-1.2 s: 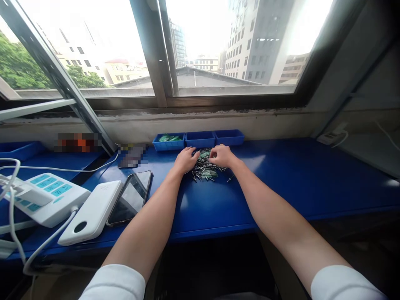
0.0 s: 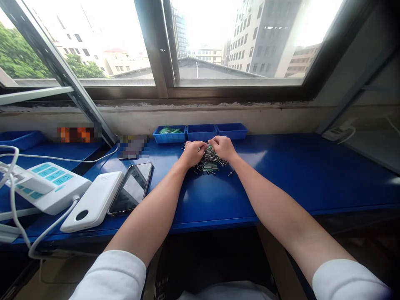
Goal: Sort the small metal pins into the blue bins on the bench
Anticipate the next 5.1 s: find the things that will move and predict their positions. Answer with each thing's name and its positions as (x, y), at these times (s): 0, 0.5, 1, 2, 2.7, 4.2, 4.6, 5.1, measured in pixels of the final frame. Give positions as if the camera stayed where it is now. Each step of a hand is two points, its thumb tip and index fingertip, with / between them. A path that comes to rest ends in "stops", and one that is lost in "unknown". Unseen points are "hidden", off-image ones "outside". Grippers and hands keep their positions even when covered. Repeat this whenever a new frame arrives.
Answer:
small metal pin: (208, 142) (217, 133) hidden hidden hidden hidden hidden hidden
left hand: (207, 146)/(209, 148) (203, 141)/(200, 137) (199, 146)/(197, 142) (203, 149)/(201, 148) (205, 146)/(207, 146) (203, 147)/(199, 146) (203, 149)/(202, 148) (203, 151)/(203, 151)
right hand: (210, 141)/(209, 146) (215, 138)/(215, 131) (219, 140)/(226, 129) (206, 150)/(206, 150) (206, 144)/(208, 144) (207, 151)/(207, 149) stops

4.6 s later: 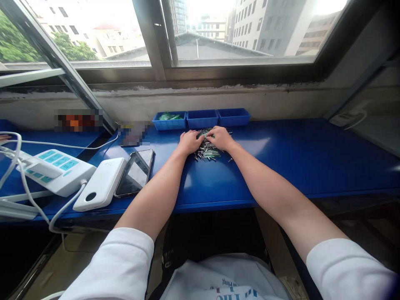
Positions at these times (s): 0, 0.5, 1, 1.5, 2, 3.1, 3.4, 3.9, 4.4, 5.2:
small metal pin: hidden hidden hidden (205, 129) (214, 119) hidden hidden hidden hidden hidden
left hand: (203, 136)/(202, 135) (203, 137)/(204, 138) (203, 135)/(204, 131) (205, 132)/(207, 131) (202, 131)/(200, 125) (202, 137)/(203, 134) (202, 137)/(203, 135) (202, 137)/(202, 133) (203, 136)/(203, 132) (206, 134)/(207, 129)
right hand: (207, 137)/(206, 138) (207, 137)/(207, 138) (209, 134)/(207, 136) (208, 130)/(205, 129) (216, 127)/(213, 119) (217, 128)/(219, 122) (204, 139)/(206, 133) (209, 135)/(211, 128) (208, 129)/(206, 130) (207, 128)/(205, 126)

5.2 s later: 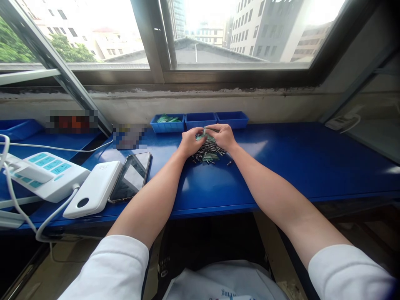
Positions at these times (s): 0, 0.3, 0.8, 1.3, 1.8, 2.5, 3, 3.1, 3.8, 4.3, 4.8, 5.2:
small green plastic bag: (204, 133) (203, 130) (203, 126) (178, 116) (171, 119) (171, 119) hidden hidden hidden hidden hidden hidden
left hand: (205, 137)/(206, 132) (198, 132)/(202, 133) (202, 130)/(199, 121) (180, 121)/(177, 112) (185, 131)/(174, 120) (181, 128)/(171, 122) (202, 132)/(200, 131) (206, 136)/(205, 135) (205, 141)/(208, 139) (205, 139)/(208, 135) (207, 134)/(209, 136) (202, 134)/(205, 137)
right hand: (206, 131)/(204, 129) (207, 133)/(204, 133) (205, 130)/(206, 125) (205, 132)/(205, 129) (203, 138)/(202, 136) (207, 139)/(206, 138) (206, 141)/(206, 137) (207, 141)/(206, 138) (209, 140)/(207, 137) (210, 135)/(208, 135) (206, 126)/(209, 133) (208, 125)/(209, 131)

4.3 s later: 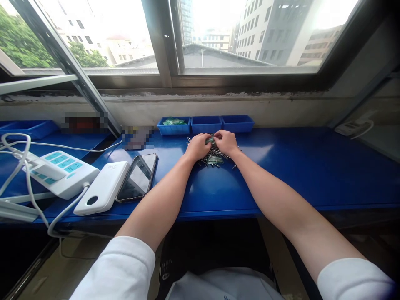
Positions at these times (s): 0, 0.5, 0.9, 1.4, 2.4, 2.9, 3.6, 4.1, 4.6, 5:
small green plastic bag: (211, 141) (211, 141) (211, 141) (211, 141) (211, 141) (211, 139) (209, 131) (209, 135) (193, 120) (176, 116)
small metal pin: (212, 136) (212, 133) (215, 129) (219, 121) hidden hidden hidden hidden hidden hidden
left hand: (210, 142)/(213, 138) (212, 137)/(215, 139) (208, 136)/(211, 139) (205, 134)/(205, 130) (208, 143)/(210, 142) (209, 141)/(213, 142) (207, 133)/(205, 126) (208, 136)/(207, 132) (190, 121)/(189, 118) (188, 126)/(182, 119)
right hand: (215, 138)/(214, 138) (212, 129)/(215, 136) (214, 129)/(214, 134) (222, 127)/(222, 122) (211, 142)/(213, 142) (211, 138)/(213, 142) (210, 137)/(213, 136) (212, 137)/(214, 136) (214, 136)/(214, 133) (212, 139)/(212, 138)

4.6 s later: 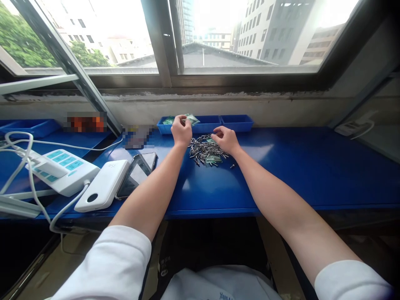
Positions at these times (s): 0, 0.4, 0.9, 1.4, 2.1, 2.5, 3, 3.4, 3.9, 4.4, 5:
small green plastic bag: (192, 119) (175, 115) (177, 120) hidden hidden hidden hidden hidden hidden hidden hidden
left hand: (189, 119)/(188, 117) (188, 125)/(182, 118) (197, 130)/(191, 125) (206, 139)/(206, 146) (208, 140)/(210, 138) (208, 136)/(210, 139) (203, 135)/(204, 129) (202, 137)/(203, 131) (203, 139)/(205, 137) (208, 143)/(210, 143) (209, 143)/(209, 144)
right hand: (212, 135)/(213, 132) (211, 138)/(210, 137) (206, 143)/(209, 137) (207, 144)/(208, 144) (209, 133)/(212, 140) (210, 129)/(212, 139) (215, 132)/(212, 130) (225, 130)/(233, 118) (222, 126)/(230, 119) (209, 140)/(209, 141) (210, 141)/(210, 143)

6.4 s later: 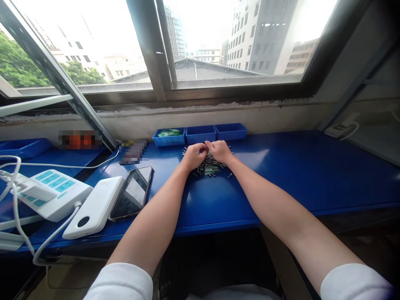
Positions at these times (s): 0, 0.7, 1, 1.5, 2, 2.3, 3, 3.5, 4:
left hand: (207, 150)/(211, 150) (207, 151)/(211, 149) (200, 146)/(201, 141) (178, 133)/(180, 131) (192, 139)/(199, 132) (195, 139)/(200, 131) (196, 148)/(198, 144) (209, 156)/(207, 150) (210, 156)/(207, 148)
right hand: (206, 142)/(208, 153) (206, 140)/(210, 154) (210, 138)/(214, 152) (208, 140)/(214, 153) (206, 141)/(213, 155) (205, 142)/(213, 155) (209, 148)/(210, 148) (209, 150)/(215, 150) (212, 147)/(213, 142)

